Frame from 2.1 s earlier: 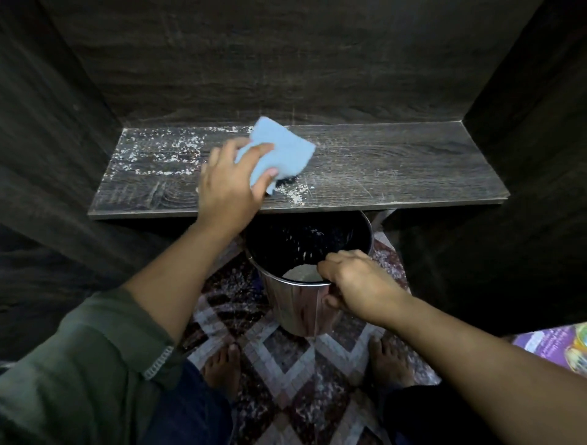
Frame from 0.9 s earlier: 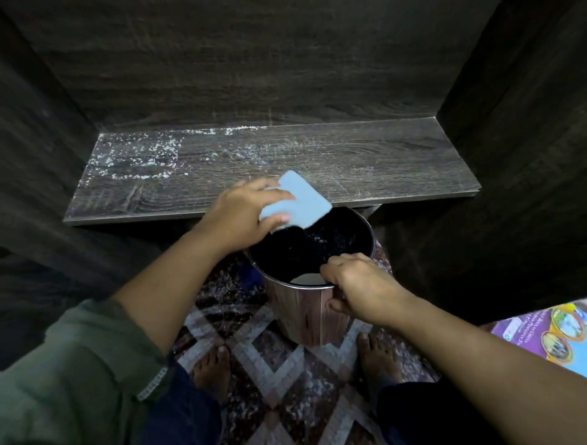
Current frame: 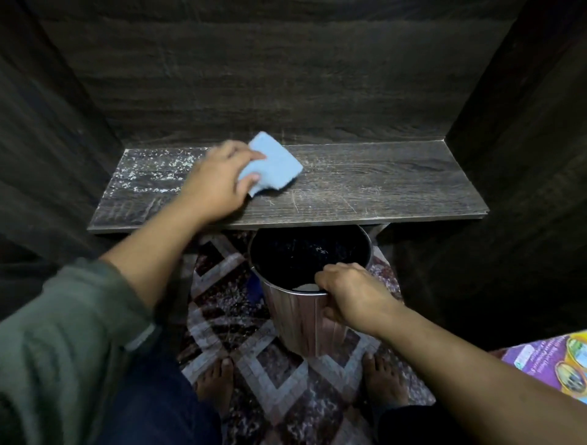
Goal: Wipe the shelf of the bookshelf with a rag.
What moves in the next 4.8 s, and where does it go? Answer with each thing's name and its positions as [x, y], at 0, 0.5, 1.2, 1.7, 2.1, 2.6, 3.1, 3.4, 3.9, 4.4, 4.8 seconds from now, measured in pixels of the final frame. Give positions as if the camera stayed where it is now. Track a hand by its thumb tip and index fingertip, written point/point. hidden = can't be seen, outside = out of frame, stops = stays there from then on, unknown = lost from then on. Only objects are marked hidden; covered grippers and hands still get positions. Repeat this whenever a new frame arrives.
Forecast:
light blue rag: [270, 164] [268, 133] [293, 172] [281, 151] [287, 150] [259, 179] [288, 155] [305, 181] [308, 212] [297, 207] [179, 181]
wood-patterned waste bin: [310, 286] [310, 279] [314, 283] [316, 279] [315, 281] [315, 283] [319, 283] [320, 284] [316, 287] [316, 286] [293, 280]
left hand: [256, 175]/[260, 158] [251, 146]/[254, 128] [286, 180]/[284, 165] [279, 158]/[280, 140] [276, 155]/[281, 138] [262, 188]/[254, 169] [281, 164]/[284, 146] [302, 187]/[305, 177] [298, 218]/[304, 200] [297, 214]/[291, 197] [183, 186]/[172, 171]
right hand: [325, 308]/[319, 288] [330, 308]/[324, 286] [329, 307]/[322, 287] [331, 306]/[325, 286] [327, 300]/[322, 284] [325, 308]/[321, 286] [330, 306]/[328, 288] [332, 309]/[330, 289] [328, 311]/[325, 288] [326, 309]/[320, 283] [303, 299]/[298, 277]

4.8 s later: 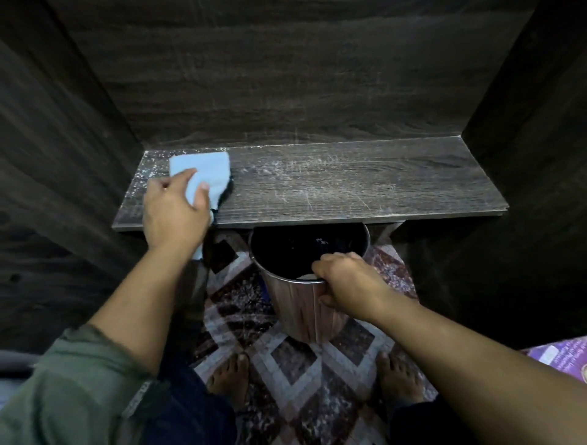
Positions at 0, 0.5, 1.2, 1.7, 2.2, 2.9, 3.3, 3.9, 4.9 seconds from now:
light blue rag: [199, 180] [138, 168] [251, 185] [167, 182] [271, 164] [318, 221] [289, 191] [311, 209] [276, 139]
wood-patterned waste bin: [309, 275] [305, 279] [308, 285] [314, 283] [318, 280] [325, 282] [328, 282] [329, 281] [327, 271]
left hand: [203, 184]/[192, 170] [142, 183]/[133, 160] [248, 186]/[237, 173] [180, 185]/[154, 180] [262, 169]/[260, 155] [315, 231]/[315, 215] [285, 201]/[282, 183] [305, 223]/[305, 200] [279, 150]/[270, 130]
right hand: [319, 295]/[314, 273] [328, 321]/[319, 293] [321, 304]/[318, 288] [327, 306]/[325, 289] [330, 303]/[327, 283] [342, 306]/[336, 286] [340, 306]/[337, 283] [341, 305]/[335, 282] [342, 300]/[340, 276]

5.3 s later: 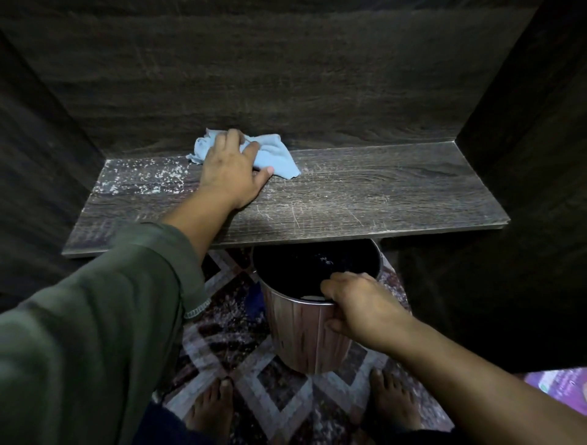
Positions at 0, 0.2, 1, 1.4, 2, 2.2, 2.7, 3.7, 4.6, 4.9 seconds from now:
light blue rag: [257, 154] [259, 154] [181, 154] [101, 186] [259, 172] [154, 156] [122, 189] [130, 200] [267, 194] [301, 246]
wood-patterned waste bin: [315, 298] [316, 297] [308, 305] [298, 307] [303, 307] [303, 305] [302, 310] [308, 310] [315, 307] [314, 311]
left hand: [271, 166]/[254, 143] [274, 166]/[253, 143] [179, 173]/[157, 148] [91, 201]/[82, 181] [249, 183]/[246, 168] [155, 172]/[146, 157] [132, 190]/[101, 185] [144, 201]/[132, 181] [281, 203]/[281, 181] [314, 253]/[317, 239]
right hand: [327, 321]/[323, 297] [330, 322]/[326, 298] [322, 323]/[318, 301] [311, 326]/[310, 305] [317, 329]/[314, 309] [316, 325]/[313, 304] [314, 331]/[313, 310] [317, 330]/[315, 307] [328, 330]/[324, 309] [331, 336]/[326, 312]

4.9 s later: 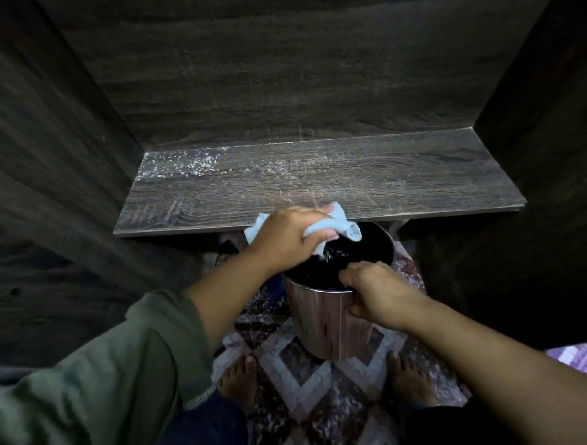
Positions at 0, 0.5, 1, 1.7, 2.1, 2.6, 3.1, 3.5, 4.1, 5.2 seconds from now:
light blue rag: [321, 226] [308, 182] [309, 218] [277, 184] [147, 153] [152, 177] [240, 176] [181, 176] [205, 165] [309, 199]
wood-patterned waste bin: [333, 286] [343, 288] [340, 292] [323, 283] [303, 279] [308, 285] [315, 285] [320, 283] [328, 282] [331, 286]
left hand: [333, 231]/[336, 220] [310, 206]/[303, 167] [292, 228]/[306, 203] [260, 205]/[259, 177] [153, 173]/[138, 150] [173, 181]/[144, 167] [243, 180]/[236, 164] [197, 180]/[181, 173] [211, 168]/[202, 159] [311, 201]/[314, 189]
right hand: [349, 309]/[344, 288] [362, 311]/[359, 293] [355, 316]/[352, 294] [335, 303]/[331, 284] [314, 302]/[312, 279] [316, 304]/[316, 286] [322, 302]/[320, 283] [330, 301]/[328, 282] [337, 302]/[337, 284] [345, 307]/[341, 287]

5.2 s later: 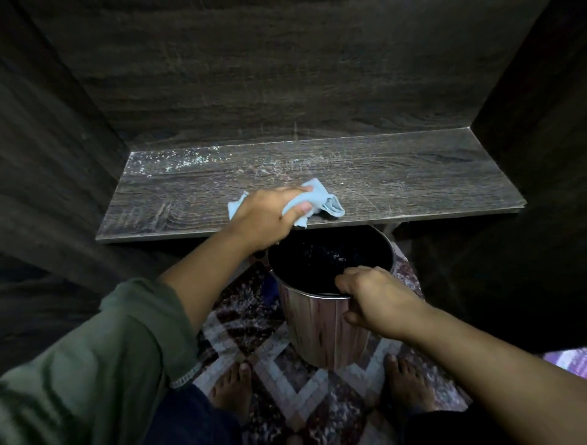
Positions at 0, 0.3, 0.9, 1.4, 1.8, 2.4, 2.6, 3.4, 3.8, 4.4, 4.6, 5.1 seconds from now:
light blue rag: [306, 202] [313, 198] [316, 234] [297, 220] [211, 160] [224, 159] [271, 175] [269, 176] [251, 140] [300, 149] [307, 156] [326, 231]
wood-patterned waste bin: [329, 292] [335, 297] [339, 297] [335, 295] [321, 288] [312, 286] [316, 288] [325, 288] [330, 281] [338, 291] [345, 287] [341, 300]
left hand: [308, 204]/[311, 191] [304, 203]/[312, 185] [305, 243]/[315, 227] [293, 230]/[293, 206] [204, 168]/[199, 153] [233, 163]/[219, 142] [273, 183]/[274, 161] [267, 179]/[276, 165] [243, 151]/[243, 127] [285, 159]/[293, 140] [302, 168]/[304, 154] [319, 230]/[322, 223]
right hand: [344, 314]/[340, 293] [350, 320]/[344, 300] [351, 319]/[346, 297] [348, 317]/[340, 295] [329, 308]/[324, 286] [324, 304]/[322, 287] [324, 306]/[321, 285] [338, 307]/[335, 288] [339, 297]/[337, 279] [348, 311]/[348, 291] [353, 305]/[353, 287] [351, 322]/[346, 298]

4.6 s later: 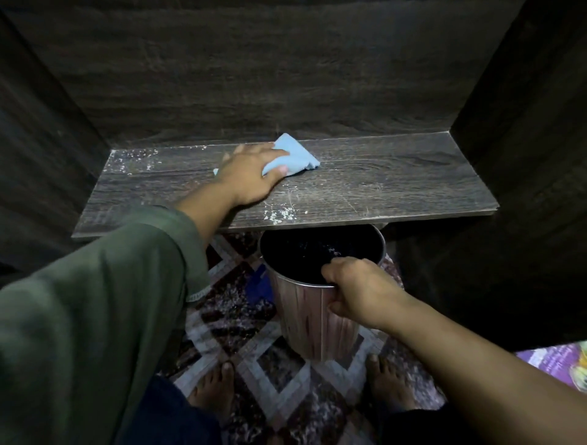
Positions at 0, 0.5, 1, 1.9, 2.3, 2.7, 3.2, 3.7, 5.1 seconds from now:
light blue rag: [288, 157] [303, 231] [279, 210] [246, 212] [105, 148] [138, 170] [123, 144] [215, 165] [238, 152]
wood-patterned waste bin: [321, 286] [317, 300] [318, 301] [290, 294] [266, 292] [279, 295] [279, 294] [285, 296] [302, 294]
left hand: [283, 168]/[286, 154] [295, 230]/[300, 223] [271, 233]/[273, 205] [238, 226]/[238, 203] [121, 165]/[96, 148] [156, 175]/[132, 163] [138, 158]/[116, 136] [213, 170]/[212, 151] [230, 155]/[240, 142]
right hand: [329, 305]/[329, 286] [326, 321]/[322, 298] [329, 323]/[323, 298] [299, 308]/[291, 288] [277, 310]/[274, 291] [285, 309]/[282, 292] [289, 307]/[287, 294] [295, 311]/[291, 293] [310, 312]/[308, 293]

